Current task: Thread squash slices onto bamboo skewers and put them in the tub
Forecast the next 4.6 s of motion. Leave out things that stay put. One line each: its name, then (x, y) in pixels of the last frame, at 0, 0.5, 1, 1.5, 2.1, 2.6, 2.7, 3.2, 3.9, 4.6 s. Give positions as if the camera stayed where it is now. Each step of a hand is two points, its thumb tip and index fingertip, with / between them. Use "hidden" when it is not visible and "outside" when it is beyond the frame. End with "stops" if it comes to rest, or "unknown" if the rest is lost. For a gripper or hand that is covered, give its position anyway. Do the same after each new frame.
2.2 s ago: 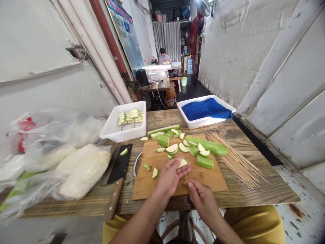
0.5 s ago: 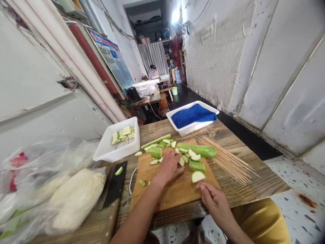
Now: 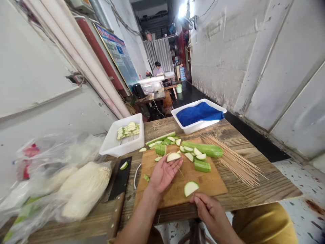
half-moon squash slice: (191, 188) (189, 188) (190, 189) (189, 189) (189, 189) (188, 189) (188, 189) (186, 187) (185, 187) (183, 182)
half-moon squash slice: (173, 157) (173, 159) (172, 159) (172, 159) (173, 159) (173, 160) (173, 160) (174, 162) (173, 164) (177, 167)
left hand: (169, 156)/(176, 153) (169, 157)/(173, 155) (168, 157)/(171, 155) (169, 158)/(172, 155) (169, 158)/(172, 155) (168, 157)/(171, 155) (169, 158)/(171, 155) (170, 159)/(171, 158) (169, 159)/(173, 160) (174, 162)/(177, 163)
right hand: (195, 198)/(192, 206) (192, 198)/(189, 204) (193, 199)/(189, 205) (192, 198)/(189, 204) (192, 199)/(189, 205) (192, 198)/(188, 204) (192, 198)/(187, 204) (188, 195)/(185, 202) (188, 195)/(184, 203) (186, 190)/(182, 194)

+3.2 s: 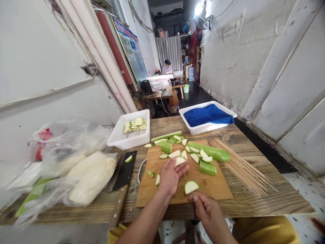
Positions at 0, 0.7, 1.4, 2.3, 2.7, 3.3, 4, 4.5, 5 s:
bamboo skewer: (187, 180) (186, 180) (186, 176) (200, 164) (199, 164) (198, 164) (183, 177) (180, 179) (180, 179)
half-moon squash slice: (191, 187) (190, 188) (188, 182) (202, 170) (201, 170) (201, 170) (189, 186) (185, 188) (185, 187)
half-moon squash slice: (180, 161) (179, 163) (183, 166) (199, 162) (198, 163) (197, 162) (183, 177) (180, 179) (180, 179)
half-moon squash slice: (175, 154) (175, 154) (175, 154) (175, 154) (176, 153) (176, 150) (166, 154) (166, 157) (167, 158)
left hand: (177, 158)/(178, 157) (176, 157)/(180, 159) (181, 161)/(183, 163) (159, 154)/(158, 149) (176, 159)/(178, 153) (177, 153)/(178, 153) (165, 150)/(168, 154) (166, 153)/(168, 154) (167, 154)/(169, 155)
right hand: (193, 196)/(189, 202) (193, 196)/(188, 203) (191, 190)/(186, 194) (205, 179)/(200, 179) (205, 179)/(200, 178) (204, 178)/(199, 178) (193, 197)/(188, 199) (189, 199)/(185, 200) (189, 199)/(184, 199)

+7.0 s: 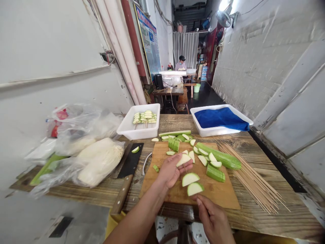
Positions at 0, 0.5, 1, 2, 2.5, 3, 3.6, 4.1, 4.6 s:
half-moon squash slice: (183, 160) (186, 161) (185, 160) (177, 154) (179, 157) (180, 158) (184, 162) (186, 163) (190, 168)
left hand: (183, 155)/(186, 154) (185, 156)/(188, 155) (182, 152)/(188, 153) (177, 150)/(180, 150) (177, 152)/(181, 152) (179, 153)/(182, 152) (183, 157)/(186, 155) (184, 157)/(188, 156) (189, 161)/(192, 160)
right hand: (198, 202)/(191, 200) (199, 200)/(192, 198) (200, 199)/(193, 197) (201, 205)/(193, 204) (201, 209)/(193, 207) (201, 208)/(193, 206) (200, 206)/(193, 203) (199, 204)/(192, 201) (199, 199)/(193, 197)

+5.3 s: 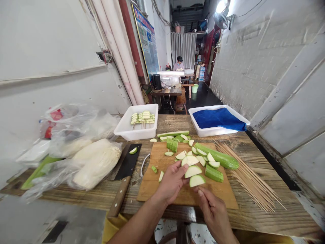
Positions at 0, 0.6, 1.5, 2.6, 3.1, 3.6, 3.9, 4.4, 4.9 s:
bamboo skewer: (193, 173) (195, 172) (200, 174) (199, 178) (195, 181) (198, 182) (194, 184) (195, 187) (245, 193)
half-moon squash slice: (197, 181) (198, 179) (202, 179) (204, 187) (198, 189) (200, 189) (198, 193) (198, 195) (248, 200)
half-moon squash slice: (193, 171) (195, 170) (200, 169) (196, 172) (195, 174) (199, 179) (194, 182) (194, 184) (244, 188)
half-moon squash slice: (189, 161) (190, 160) (197, 159) (195, 162) (189, 164) (192, 163) (189, 167) (192, 174) (242, 176)
left hand: (190, 164)/(193, 159) (188, 165)/(189, 157) (198, 171)/(201, 168) (202, 180)/(207, 183) (193, 167)/(197, 168) (197, 174)/(202, 174) (187, 160)/(190, 157) (190, 164)/(196, 164) (203, 163)/(211, 161)
right hand: (200, 193)/(193, 189) (203, 196)/(198, 190) (203, 194)/(197, 191) (200, 195)/(193, 196) (199, 198)/(195, 204) (200, 199)/(196, 206) (200, 202)/(195, 209) (200, 204)/(194, 209) (247, 212)/(240, 208)

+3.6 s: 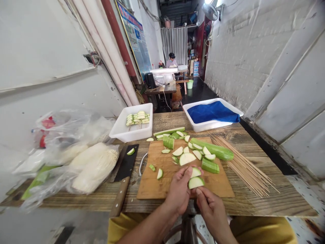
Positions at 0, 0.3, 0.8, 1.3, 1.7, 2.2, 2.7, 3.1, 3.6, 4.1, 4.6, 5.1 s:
bamboo skewer: (193, 176) (190, 178) (191, 180) (238, 182) (240, 185) (237, 185) (200, 184) (191, 183) (193, 183) stops
half-moon squash slice: (196, 182) (194, 186) (194, 188) (241, 188) (243, 191) (240, 192) (205, 194) (197, 192) stops
half-moon squash slice: (194, 173) (190, 177) (190, 178) (237, 177) (239, 180) (236, 180) (200, 183) (191, 182) (192, 182) stops
half-moon squash slice: (187, 159) (184, 162) (188, 168) (235, 166) (237, 169) (233, 169) (195, 173) (186, 172) (187, 172) (187, 171) (188, 172) (190, 172)
small squash slice: hidden hidden hidden hidden hidden (212, 158) (181, 151) (174, 153) (178, 153) (177, 154) (180, 156) (183, 158)
left hand: (192, 168)/(197, 168) (181, 156)/(185, 153) (184, 159)/(191, 158) (198, 157)/(206, 155) (218, 161)/(215, 158) (219, 161)/(218, 159) (180, 147)/(184, 151) (173, 152)/(175, 152) (175, 152)/(176, 152) (175, 152)/(177, 152) (178, 154)/(180, 153) (181, 156)/(183, 154)
right hand: (196, 191)/(193, 199) (196, 195)/(193, 201) (196, 196)/(191, 201) (242, 199)/(235, 196) (246, 200)/(237, 198) (244, 201)/(235, 199) (210, 203)/(203, 206) (199, 202)/(194, 204) stops

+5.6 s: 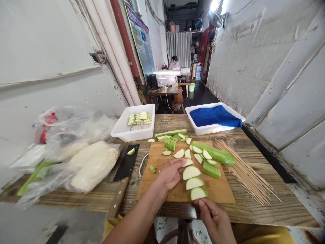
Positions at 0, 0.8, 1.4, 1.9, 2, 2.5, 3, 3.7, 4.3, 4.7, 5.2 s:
bamboo skewer: (195, 184) (165, 142) (150, 122) (140, 118) (139, 119) (143, 119) stops
half-moon squash slice: (199, 193) (166, 146) (151, 123) (147, 120) (146, 120) (144, 118) stops
half-moon squash slice: (194, 183) (163, 141) (148, 121) (138, 114) (138, 115) (143, 116) stops
half-moon squash slice: (191, 172) (171, 163) (146, 118) (137, 112) (137, 113) (143, 114) stops
small squash slice: (188, 163) (159, 132) (143, 115) (136, 111) (136, 111) (143, 112) stops
bamboo skewer: hidden hidden hidden hidden hidden hidden hidden (246, 162) (242, 167) (215, 180) (194, 182)
small squash slice: hidden hidden hidden hidden hidden hidden hidden hidden hidden (194, 162) (174, 157)
left hand: (186, 160)/(189, 158) (166, 158)/(171, 155) unknown

